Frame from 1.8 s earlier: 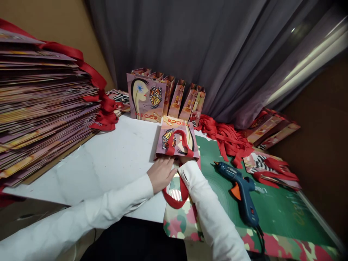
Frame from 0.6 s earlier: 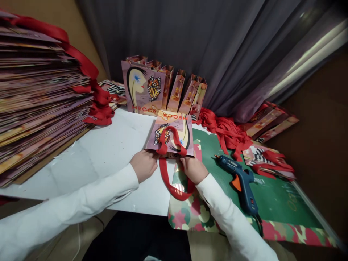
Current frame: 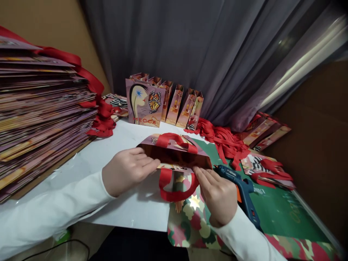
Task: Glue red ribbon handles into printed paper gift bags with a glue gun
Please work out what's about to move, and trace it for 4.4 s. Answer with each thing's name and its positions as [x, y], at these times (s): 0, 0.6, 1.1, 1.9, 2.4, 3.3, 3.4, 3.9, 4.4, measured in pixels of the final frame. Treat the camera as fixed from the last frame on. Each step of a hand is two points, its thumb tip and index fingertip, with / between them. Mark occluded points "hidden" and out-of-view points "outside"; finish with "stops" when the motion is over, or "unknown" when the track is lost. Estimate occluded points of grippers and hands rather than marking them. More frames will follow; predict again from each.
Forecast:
printed paper gift bag with red handles: [174, 151] [180, 158] [179, 166] [183, 163] [183, 161] [179, 163] [181, 162] [181, 159] [178, 155]
left hand: [153, 165]/[158, 168] [168, 178]/[172, 177] [155, 184]/[164, 183] [162, 178]/[171, 177] [167, 182]/[170, 185] [156, 177]/[162, 182] [153, 174]/[166, 177] [150, 171]/[162, 175] unknown
right hand: [201, 175]/[193, 168] [182, 180]/[176, 177] [197, 195]/[186, 184] [204, 188]/[191, 179] [191, 188]/[186, 183] [200, 188]/[193, 186] [203, 184]/[196, 181] [207, 177]/[199, 174] [189, 174]/[184, 165]

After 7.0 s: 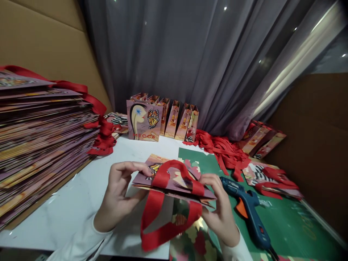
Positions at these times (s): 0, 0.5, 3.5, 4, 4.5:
printed paper gift bag with red handles: [173, 180] [165, 203] [150, 200] [155, 200] [156, 189]
left hand: [144, 180]/[136, 175] [155, 166]/[145, 155] unknown
right hand: [199, 198]/[200, 185] [195, 183]/[191, 181] [175, 221]/[171, 217] [162, 248]/[144, 229] [188, 217]/[174, 206]

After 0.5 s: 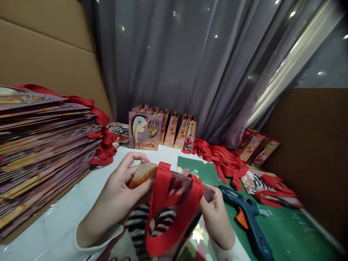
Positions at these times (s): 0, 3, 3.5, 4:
printed paper gift bag with red handles: [166, 210] [150, 209] [155, 209] [156, 198]
right hand: [194, 190]/[190, 189] [175, 231]/[170, 227] [162, 260]/[144, 240] [188, 227]/[174, 216]

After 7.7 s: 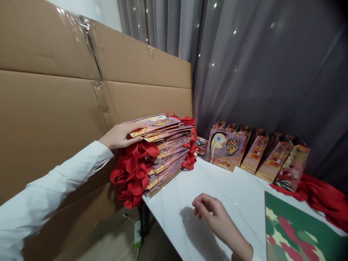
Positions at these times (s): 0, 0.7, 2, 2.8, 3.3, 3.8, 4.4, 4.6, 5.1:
printed paper gift bag with red handles: [155, 123] [155, 121] [169, 119] stops
printed paper gift bag: [226, 149] [226, 149] hidden [238, 177] [237, 185] [233, 179] [230, 175] stops
red ribbon strip: hidden hidden hidden hidden [292, 178] [293, 236] [285, 230] [278, 227] [283, 217]
left hand: [143, 138]/[147, 127] [145, 132]/[142, 119] unknown
right hand: [195, 201]/[194, 209] [193, 117]/[190, 122] unknown

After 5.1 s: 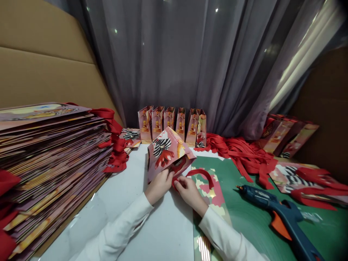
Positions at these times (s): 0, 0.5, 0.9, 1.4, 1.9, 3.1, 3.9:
printed paper gift bag: [168, 156] [170, 155] [171, 156] [172, 156] [173, 155] [170, 156] [161, 145]
red ribbon strip: [198, 172] [197, 172] [198, 172] [197, 172] [198, 172] [199, 170] [193, 196]
right hand: [175, 182]/[175, 188] [177, 184]/[176, 190] [179, 182]/[176, 186] [178, 183]/[178, 185] [177, 182]/[178, 186] [182, 183]/[180, 187] [216, 225]/[214, 233]

